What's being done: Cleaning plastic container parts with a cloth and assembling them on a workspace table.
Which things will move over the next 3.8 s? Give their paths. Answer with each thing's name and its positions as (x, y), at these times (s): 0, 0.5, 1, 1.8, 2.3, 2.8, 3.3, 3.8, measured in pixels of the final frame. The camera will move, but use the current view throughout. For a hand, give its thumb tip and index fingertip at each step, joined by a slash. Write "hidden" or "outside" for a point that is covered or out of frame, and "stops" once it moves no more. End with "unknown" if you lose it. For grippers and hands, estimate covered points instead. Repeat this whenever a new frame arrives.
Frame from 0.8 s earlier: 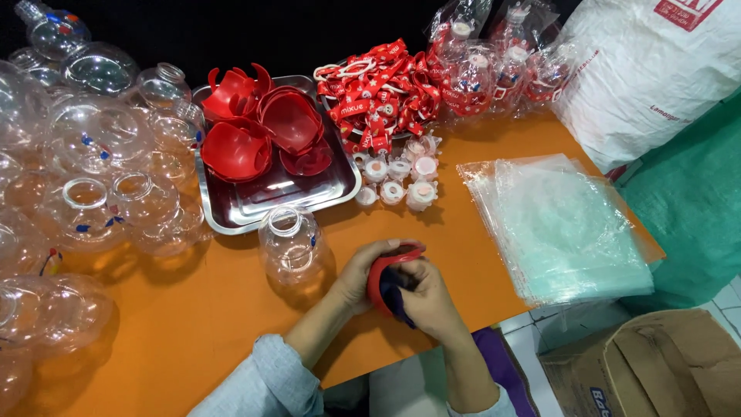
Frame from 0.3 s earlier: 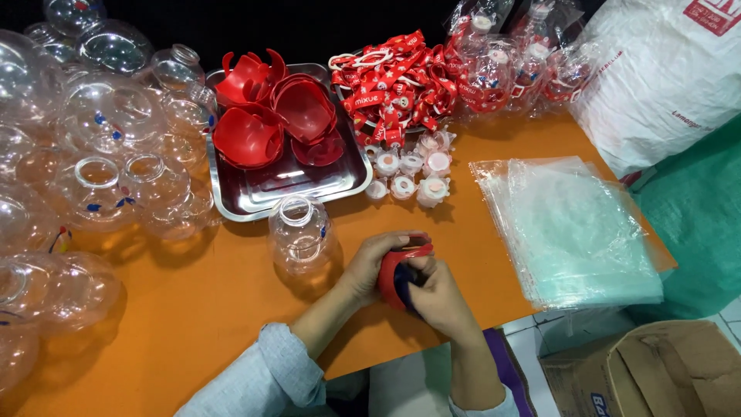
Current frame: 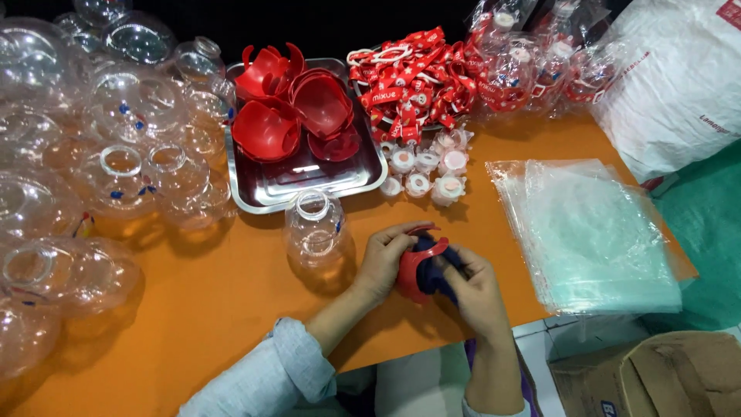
red plastic shell with prongs: (417, 266) (420, 258) (424, 253) (421, 288) (407, 291) (406, 302) (411, 308) (401, 290)
dark blue cloth: (434, 271) (436, 230) (448, 246) stops
clear snowman-shaped bottle: (316, 232) (316, 232) (316, 232) (314, 234) (349, 261) (350, 272) (363, 308) (360, 291)
left hand: (419, 236)/(433, 220) (412, 239)/(420, 218) (410, 237)/(406, 213) (347, 242)/(290, 206) (332, 272)/(329, 213) (302, 256)/(341, 272) (391, 341)/(381, 280) (391, 342)/(371, 252)
right hand: (433, 258)/(425, 248) (436, 238)/(437, 222) (436, 269)/(426, 257) (438, 266)/(426, 261) (407, 254)/(392, 246) (402, 261)/(386, 250) (394, 261)/(387, 262) (396, 277)/(381, 249)

